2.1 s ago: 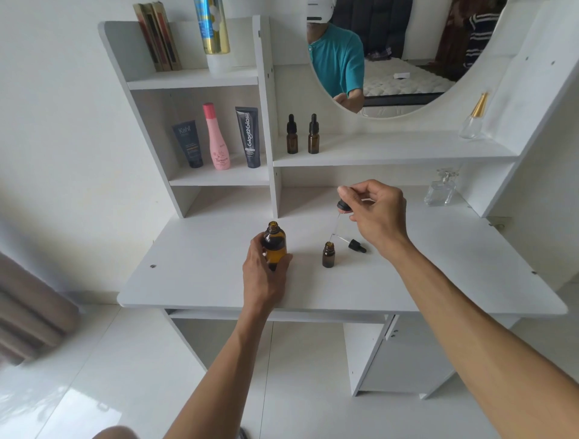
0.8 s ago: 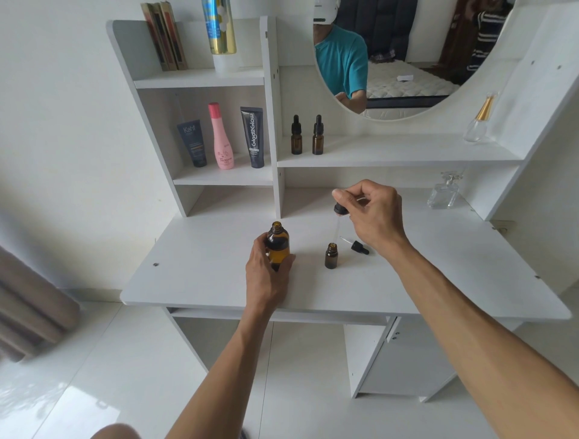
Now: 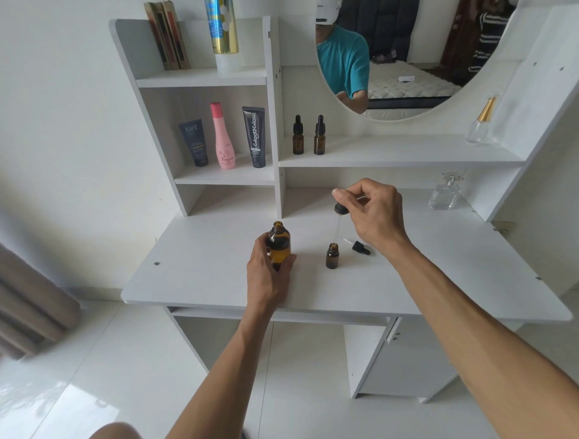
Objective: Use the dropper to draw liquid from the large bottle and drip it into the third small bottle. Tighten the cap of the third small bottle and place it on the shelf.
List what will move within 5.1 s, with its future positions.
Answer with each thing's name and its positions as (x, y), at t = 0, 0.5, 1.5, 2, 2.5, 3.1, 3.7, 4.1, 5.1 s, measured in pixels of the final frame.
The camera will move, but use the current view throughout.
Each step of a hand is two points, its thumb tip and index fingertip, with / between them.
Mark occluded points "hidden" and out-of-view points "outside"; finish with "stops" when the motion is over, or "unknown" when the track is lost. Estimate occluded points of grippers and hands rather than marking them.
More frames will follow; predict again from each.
large black dropper cap: (342, 207) (336, 187) (278, 212) (278, 224) stops
small black dropper cap: (360, 248) (360, 248) (360, 248) (360, 248) (360, 248) (360, 248) (360, 248) (358, 242) (353, 223)
left hand: (292, 255)/(275, 236) (293, 254)/(275, 235) (292, 255)/(275, 235) (293, 255)/(277, 236) (293, 254)/(277, 237) (293, 253)/(276, 235) (292, 250)/(259, 227) (349, 254)/(322, 227) (340, 260)/(327, 251)
right hand: (336, 188)/(342, 200) (332, 168)/(336, 178) (269, 200)/(275, 205) (268, 214)/(276, 217) (267, 216)/(277, 217) (266, 217)/(279, 210) (351, 202)/(350, 204) (352, 245)/(361, 235) (348, 229)/(344, 225)

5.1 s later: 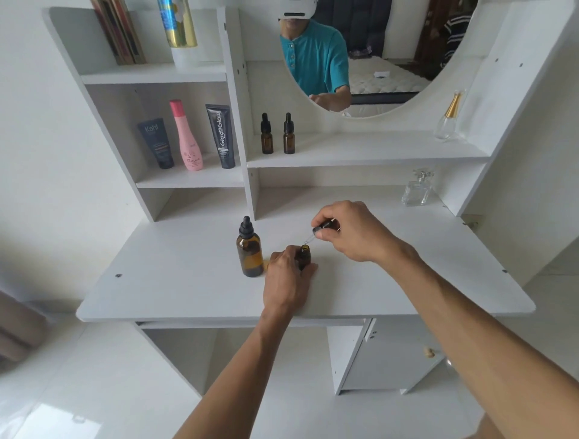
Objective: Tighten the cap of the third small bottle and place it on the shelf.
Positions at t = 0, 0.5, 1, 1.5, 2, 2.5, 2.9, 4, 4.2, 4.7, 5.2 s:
small amber glass bottle: (304, 258) (303, 258) (302, 259) (302, 260) (302, 259) (302, 260) (302, 259) (337, 231) (330, 194) (315, 136) (314, 141)
small black dropper cap: (323, 225) (305, 242) (305, 245) (305, 244) (306, 245) (306, 244) (306, 243) (342, 214) (338, 172) (318, 113) (316, 119)
left hand: (313, 263)/(300, 253) (311, 262)/(300, 258) (313, 259)/(303, 257) (312, 261)/(302, 261) (312, 260)/(303, 259) (312, 260)/(302, 259) (311, 260)/(301, 259) (322, 248)/(310, 230) (322, 242)/(313, 227) stops
right hand: (319, 231)/(315, 226) (302, 247)/(300, 238) (306, 251)/(299, 239) (300, 250)/(298, 235) (307, 249)/(299, 236) (306, 248)/(299, 238) (303, 249)/(300, 238) (338, 219)/(338, 213) (332, 178)/(333, 169) (316, 121)/(317, 118) (313, 126)/(313, 119)

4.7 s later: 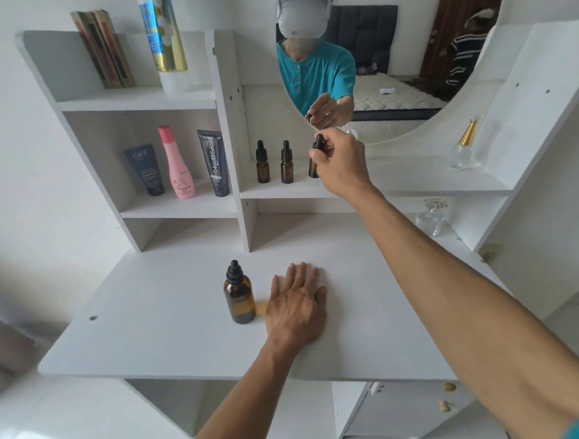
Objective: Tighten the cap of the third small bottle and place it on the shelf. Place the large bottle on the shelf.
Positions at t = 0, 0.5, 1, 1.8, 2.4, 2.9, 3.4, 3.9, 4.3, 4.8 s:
left hand: (320, 284)/(313, 262) (320, 284)/(313, 261) (320, 284)/(313, 262) (319, 286)/(312, 266) (296, 323)/(290, 314) (252, 309)/(219, 280) (255, 301)/(239, 282) stops
right hand: (316, 150)/(317, 147) (312, 155)/(314, 147) (311, 158)/(315, 145) (326, 180)/(341, 159) (296, 287)/(299, 270) (227, 275)/(234, 244) (228, 269)/(227, 255) (219, 277)/(230, 263) (223, 274)/(227, 258) (228, 277)/(221, 260)

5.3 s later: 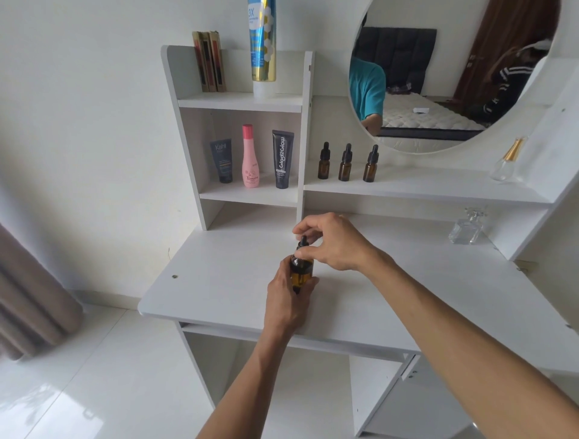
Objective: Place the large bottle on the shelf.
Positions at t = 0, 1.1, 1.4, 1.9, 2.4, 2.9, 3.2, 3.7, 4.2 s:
large amber glass bottle: (301, 272) (301, 272) (301, 273) (301, 273) (301, 274) (301, 274) (301, 275) (300, 272) (310, 259)
left hand: (315, 276)/(301, 260) (314, 276)/(301, 262) (314, 277)/(301, 262) (314, 277)/(302, 262) (315, 277)/(303, 264) (314, 277)/(302, 263) (315, 277)/(303, 263) (315, 278)/(302, 261) (325, 264)/(310, 252)
right hand: (296, 253)/(296, 233) (300, 252)/(296, 236) (297, 252)/(297, 234) (301, 253)/(296, 235) (295, 256)/(297, 234) (300, 254)/(297, 236) (295, 254)/(298, 236) (343, 239)/(347, 232) (362, 260)/(371, 246)

